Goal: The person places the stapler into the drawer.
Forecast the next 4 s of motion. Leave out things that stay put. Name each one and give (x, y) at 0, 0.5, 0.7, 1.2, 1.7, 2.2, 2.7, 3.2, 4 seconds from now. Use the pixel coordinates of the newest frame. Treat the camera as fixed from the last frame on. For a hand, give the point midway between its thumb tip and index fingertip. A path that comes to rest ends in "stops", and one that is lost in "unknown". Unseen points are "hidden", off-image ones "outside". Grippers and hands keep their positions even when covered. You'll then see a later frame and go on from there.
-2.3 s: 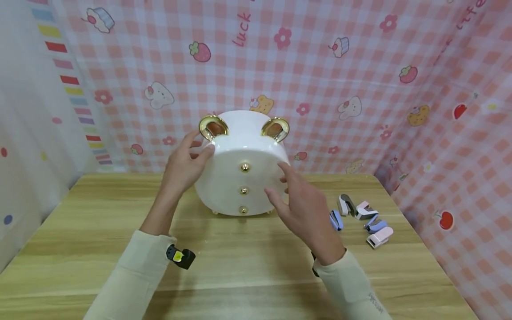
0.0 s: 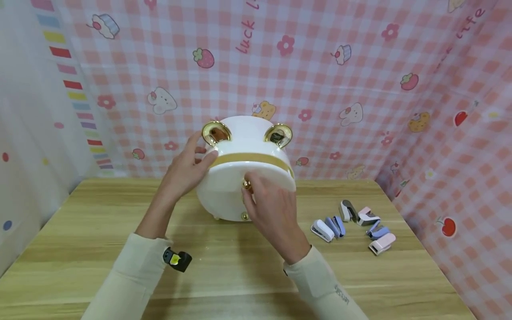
white drawer with gold knob: (247, 180) (246, 187) (246, 190) (246, 196) (246, 202) stops
right hand: (246, 185) (247, 193) (247, 196) (248, 203) (247, 210) (248, 212) (245, 211) (256, 199) (323, 177)

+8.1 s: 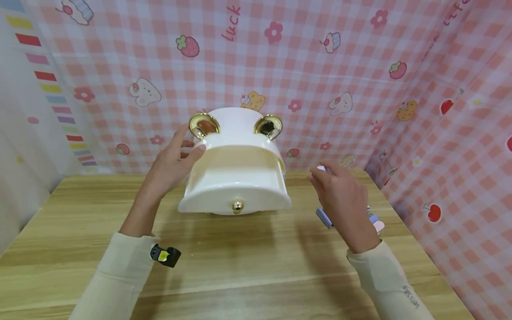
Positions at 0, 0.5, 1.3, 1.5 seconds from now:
white mini stapler: (321, 171) (298, 153) (261, 148) (255, 148)
right hand: (306, 174) (286, 159) (252, 156) (247, 157)

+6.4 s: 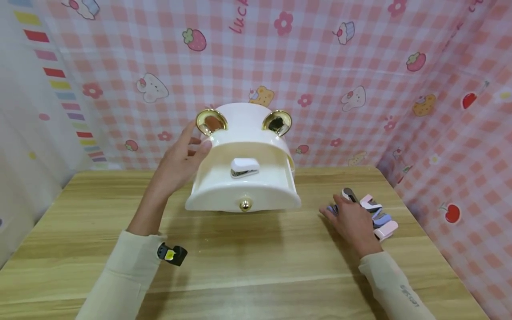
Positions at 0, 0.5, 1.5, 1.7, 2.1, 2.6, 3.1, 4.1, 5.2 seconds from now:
blue mini stapler: (332, 211) (332, 212) (334, 210) (333, 209) (333, 203) (335, 188) (332, 177) (294, 157) (268, 171)
right hand: (324, 204) (327, 211) (327, 207) (327, 207) (327, 199) (328, 188) (323, 175) (282, 153) (256, 175)

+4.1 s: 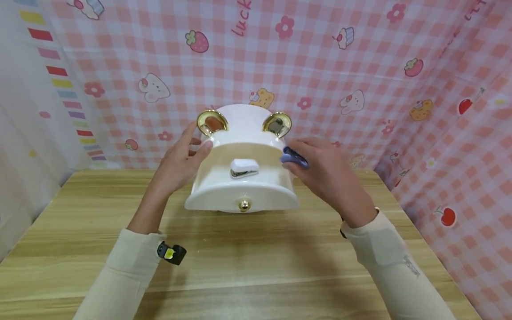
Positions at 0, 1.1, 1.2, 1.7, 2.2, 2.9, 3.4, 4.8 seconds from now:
blue mini stapler: (294, 158) (267, 172) (265, 173) (261, 172) stops
right hand: (281, 154) (256, 175) (254, 176) (251, 174) (250, 172) (256, 168) (271, 163) (333, 178)

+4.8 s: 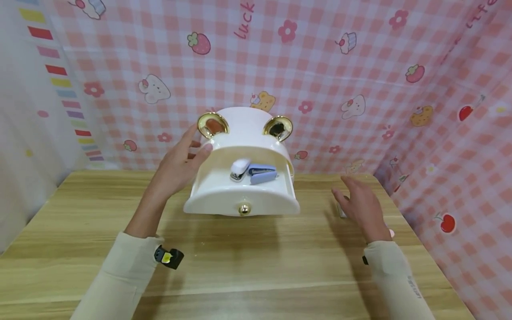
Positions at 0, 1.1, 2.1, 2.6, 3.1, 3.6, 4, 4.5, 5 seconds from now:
gray and white mini stapler: (343, 209) (339, 204) (343, 194) (345, 183) (346, 174) (344, 162) (331, 151) (301, 153) (266, 174)
right hand: (333, 182) (332, 201) (336, 192) (339, 181) (338, 171) (336, 160) (324, 150) (299, 153) (269, 176)

